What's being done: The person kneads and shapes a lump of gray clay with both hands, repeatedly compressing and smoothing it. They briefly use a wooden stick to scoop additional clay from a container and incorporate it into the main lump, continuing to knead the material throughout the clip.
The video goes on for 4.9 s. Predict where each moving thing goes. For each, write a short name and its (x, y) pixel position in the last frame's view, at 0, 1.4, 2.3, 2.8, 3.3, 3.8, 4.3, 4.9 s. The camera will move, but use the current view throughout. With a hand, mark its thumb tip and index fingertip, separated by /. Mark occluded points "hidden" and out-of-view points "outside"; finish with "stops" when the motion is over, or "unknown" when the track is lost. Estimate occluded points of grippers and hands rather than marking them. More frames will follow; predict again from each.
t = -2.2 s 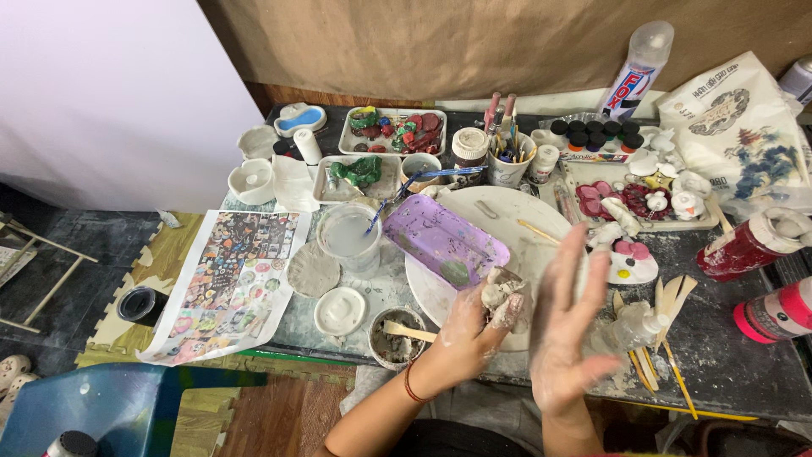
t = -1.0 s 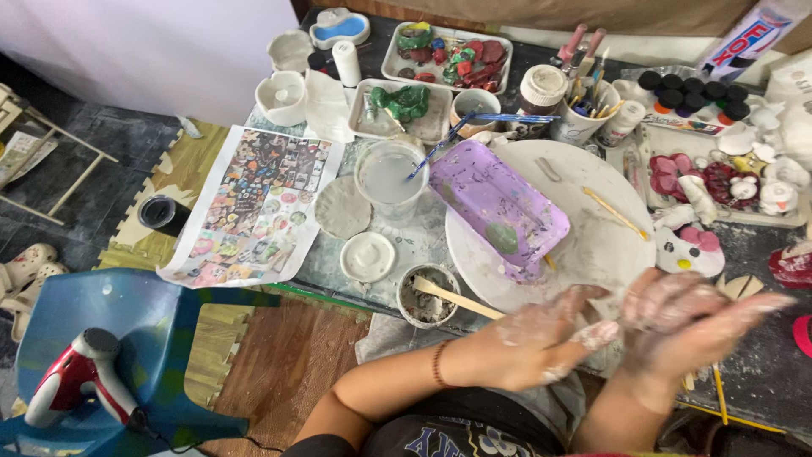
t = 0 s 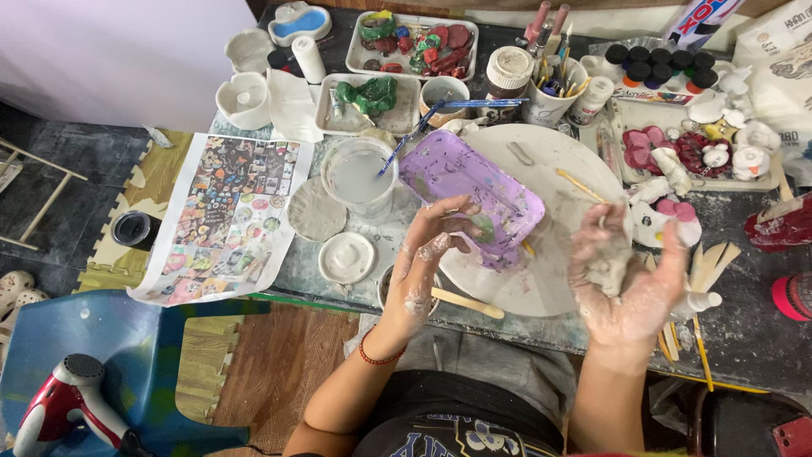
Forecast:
gray clay lump: (609, 264) hidden hidden (454, 243) hidden hidden hidden hidden
flat wooden stick: (459, 301) (459, 301) (476, 291) (408, 212) (393, 171) (389, 171) (394, 169) (398, 179)
small clear cup of clay: (400, 291) (400, 291) (360, 302) (327, 200) (344, 151) stops
left hand: (446, 239)/(465, 202) (396, 327)/(359, 257) (359, 355)/(353, 257) (293, 245)/(349, 158) (299, 182)/(345, 120) (298, 182)/(372, 119) (298, 179)/(374, 119) (333, 147)/(381, 127)
right hand: (674, 231)/(620, 218) (456, 319)/(473, 287) (520, 301)/(525, 286) (447, 215)/(440, 197) (423, 179)/(412, 160) (420, 181)/(410, 165) (420, 180)/(412, 162) (418, 191)/(413, 170)

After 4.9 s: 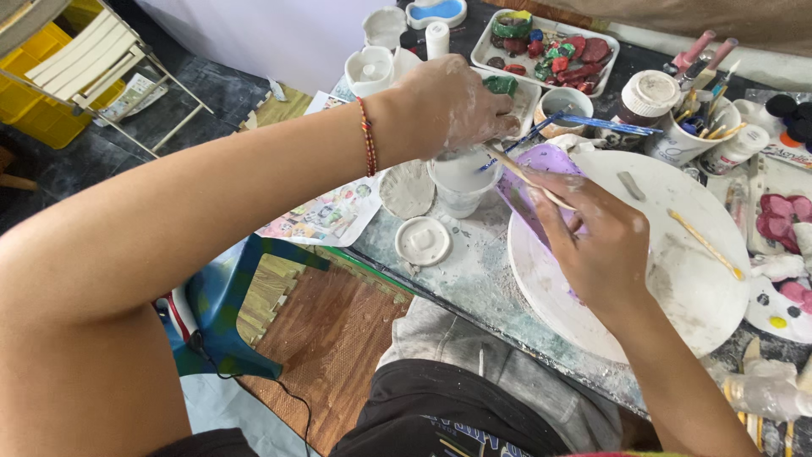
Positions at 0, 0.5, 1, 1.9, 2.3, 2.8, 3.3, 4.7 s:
flat wooden stick: (529, 179) (536, 288) (545, 339) (522, 350) (517, 354) (508, 346) (536, 341) (600, 332)
small clear cup of clay: (467, 140) (460, 255) (485, 307) (486, 319) (485, 318) (485, 302) (482, 286) (480, 283)
small blob of wet pale clay: hidden hidden (478, 316) (480, 331) (478, 327) (478, 315) (512, 306) (645, 316)
left hand: (454, 135)/(506, 126) (440, 307)/(476, 213) (478, 348)/(484, 267) (474, 353)/(486, 287) (476, 352)/(483, 285) (487, 338)/(472, 269) (494, 323)/(466, 251) (522, 357)/(526, 321)
right hand: (535, 197)/(537, 175) (547, 297)/(553, 289) (564, 333)/(548, 338) (532, 355)/(537, 347) (526, 352)/(535, 380) (519, 347)/(513, 376) (553, 344)/(535, 366) (541, 344)/(569, 340)

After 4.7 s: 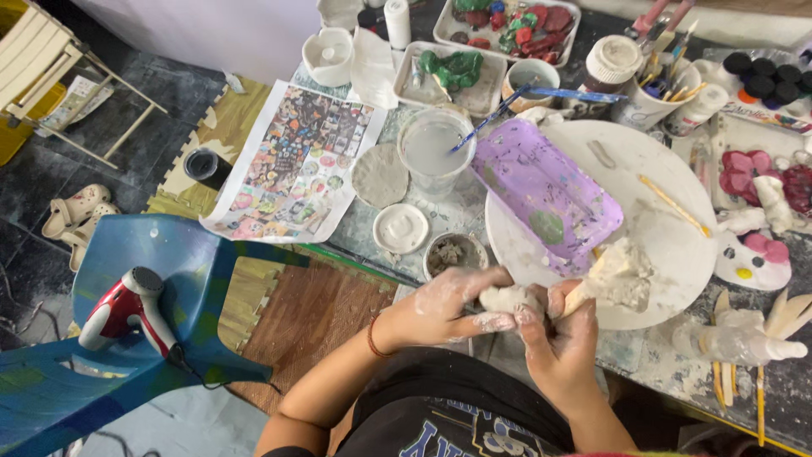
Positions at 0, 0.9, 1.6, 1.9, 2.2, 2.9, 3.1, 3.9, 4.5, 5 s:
gray clay lump: (511, 302) (547, 301) (556, 280) (566, 287) (555, 291) (556, 249) (557, 249) (569, 251) (585, 234) (596, 251)
flat wooden stick: (580, 294) (593, 283) (628, 292) (648, 297) (618, 282) (610, 262) (612, 259) (622, 255) (638, 247) (659, 238)
small blob of wet pale clay: (622, 274) (617, 253) (681, 288) (716, 290) (647, 256) (648, 243) (647, 242) (633, 219) (669, 212) (713, 211)
left hand: (507, 328)/(508, 292) (553, 309)/(559, 263) (543, 275)/(544, 253) (544, 283)/(550, 252) (564, 292)/(578, 263) (559, 261)/(563, 233) (538, 269)/(557, 230) (534, 213)/(608, 202) (622, 262)/(620, 198) (636, 237)/(630, 166)
right hand: (524, 312)/(551, 305) (566, 292)/(581, 300) (559, 293)/(580, 299) (586, 300)/(604, 303) (581, 300)/(597, 304) (585, 264)/(586, 255) (583, 261)/(577, 270) (598, 245)/(601, 242) (611, 246)/(615, 245) (633, 243)/(616, 231)

